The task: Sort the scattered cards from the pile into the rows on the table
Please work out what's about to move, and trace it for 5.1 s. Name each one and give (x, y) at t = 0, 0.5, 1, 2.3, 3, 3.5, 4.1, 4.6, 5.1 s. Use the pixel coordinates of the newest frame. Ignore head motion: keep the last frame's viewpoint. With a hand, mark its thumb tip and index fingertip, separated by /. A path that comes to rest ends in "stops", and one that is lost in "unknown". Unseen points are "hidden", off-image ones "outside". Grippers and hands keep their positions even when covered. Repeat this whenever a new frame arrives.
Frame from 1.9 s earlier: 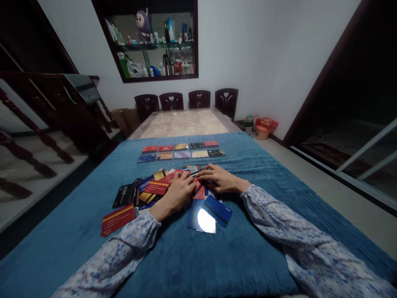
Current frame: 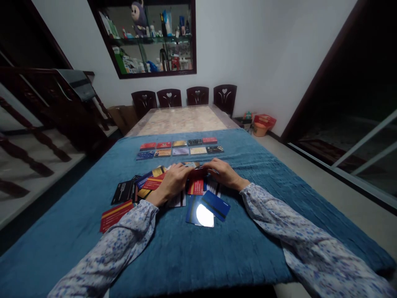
red card with white lettering: (197, 173) (198, 172) (198, 170) (203, 161) (208, 150) (211, 143) (211, 139) stops
left hand: (186, 173)/(194, 170) (186, 174)/(194, 169) (185, 174)/(194, 167) (193, 167)/(197, 156) (200, 157)/(204, 148) (205, 149)/(206, 143) (204, 144)/(205, 141) stops
right hand: (207, 170)/(201, 168) (209, 170)/(201, 167) (207, 174)/(200, 164) (211, 167)/(205, 153) (217, 156)/(210, 148) (217, 148)/(212, 142) (217, 143)/(215, 141) stops

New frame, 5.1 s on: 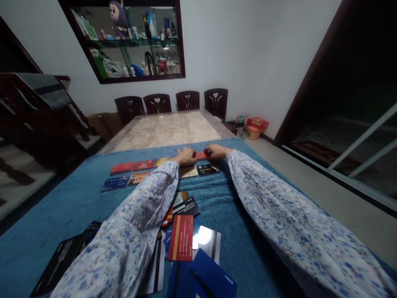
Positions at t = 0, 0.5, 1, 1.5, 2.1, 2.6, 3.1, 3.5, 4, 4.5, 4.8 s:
red card with gold stripe: hidden hidden hidden hidden (136, 229) (136, 229) (136, 229) (131, 229) (133, 227) (135, 218) (140, 214)
left hand: (195, 160)/(195, 159) (195, 161)/(195, 159) (194, 160)/(195, 152) (183, 162)/(186, 162) (159, 181)/(162, 185) (134, 209)/(140, 209) (110, 237)/(121, 231) (108, 253)/(121, 238) (108, 253)/(121, 240) (110, 233)/(123, 227) (111, 227)/(124, 222)
right hand: (209, 158)/(205, 156) (209, 159)/(204, 156) (210, 160)/(202, 149) (202, 158)/(200, 156) (185, 172)/(183, 176) (162, 195)/(162, 197) (135, 236)/(138, 225) (133, 258)/(137, 240) (135, 250)/(140, 241) (138, 221)/(140, 222) (141, 216)/(139, 217)

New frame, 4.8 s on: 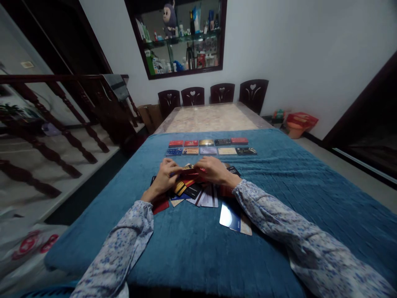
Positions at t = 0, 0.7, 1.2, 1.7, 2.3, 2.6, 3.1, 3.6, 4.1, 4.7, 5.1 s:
red card with gold stripe: (190, 173) (191, 169) (192, 168) (189, 168) (191, 170) (190, 170) (190, 168) (190, 167) (192, 165) (202, 163) (212, 158)
left hand: (179, 172)/(185, 172) (180, 173)/(184, 170) (181, 172)/(184, 171) (181, 173)/(184, 168) (180, 174)/(184, 164) (181, 175)/(187, 167) (181, 175)/(186, 166) (180, 173)/(185, 162) (184, 173)/(185, 159) (193, 170)/(196, 158) (205, 165)/(208, 156)
right hand: (197, 169)/(195, 171) (198, 171)/(196, 171) (199, 172)/(194, 172) (197, 167)/(194, 168) (200, 166)/(195, 166) (197, 168)/(194, 167) (199, 172)/(195, 163) (199, 172)/(194, 161) (201, 168)/(195, 158) (211, 167)/(206, 157) (222, 164)/(218, 155)

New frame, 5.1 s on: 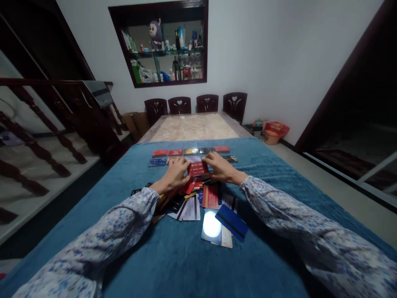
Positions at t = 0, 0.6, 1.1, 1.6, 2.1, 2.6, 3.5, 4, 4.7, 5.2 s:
red card with gold stripe: (197, 168) (211, 158) (220, 151) (221, 147) stops
left hand: (189, 176)/(192, 167) (203, 166)/(204, 162) (212, 157)/(213, 153) (216, 153)/(216, 150) (216, 151)/(217, 149) (215, 152)/(216, 151) (214, 152)/(217, 148) (208, 153)/(210, 152) (200, 168)/(201, 170) (200, 185)/(206, 185)
right hand: (206, 174)/(201, 165) (217, 165)/(218, 162) (227, 156)/(223, 153) (228, 152)/(225, 149) (228, 151)/(225, 148) (228, 151)/(225, 150) (229, 153)/(223, 145) (229, 150)/(224, 146) (225, 164)/(222, 166) (218, 179)/(218, 181)

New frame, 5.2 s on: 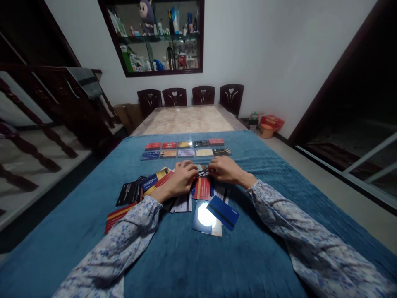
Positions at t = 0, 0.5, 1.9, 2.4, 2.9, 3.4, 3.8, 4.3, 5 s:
red card with gold stripe: (202, 189) (203, 190) (212, 183) (213, 181) (216, 176) (217, 174) (214, 172) stops
left hand: (193, 178)/(199, 178) (192, 190)/(210, 187) (200, 185)/(207, 183) (204, 186)/(208, 185) (207, 177)/(210, 179) (205, 174)/(212, 174) (202, 173)/(211, 166) (203, 176)/(210, 165) (204, 176)/(210, 163)
right hand: (211, 172)/(211, 173) (212, 179)/(211, 179) (219, 190)/(217, 186) (222, 186)/(218, 184) (224, 175)/(220, 177) (227, 173)/(218, 169) (225, 174)/(218, 167) (223, 176)/(217, 165) (222, 175)/(218, 162)

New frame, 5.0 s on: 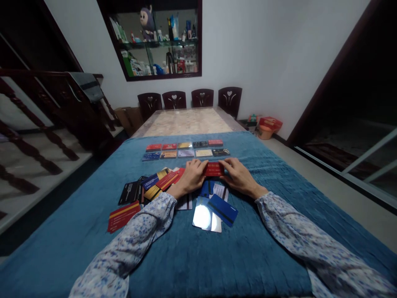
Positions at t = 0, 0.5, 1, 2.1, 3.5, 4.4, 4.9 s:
red card with gold stripe: (213, 169) (210, 169) (204, 169) (161, 156) (155, 149) stops
left hand: (204, 175)/(209, 162) (200, 175)/(206, 164) (192, 178)/(197, 166) (148, 164)/(156, 155) (150, 153)/(153, 152) stops
right hand: (221, 175)/(217, 162) (219, 175)/(213, 163) (211, 174)/(207, 165) (168, 161)/(167, 154) (160, 152)/(162, 149) stops

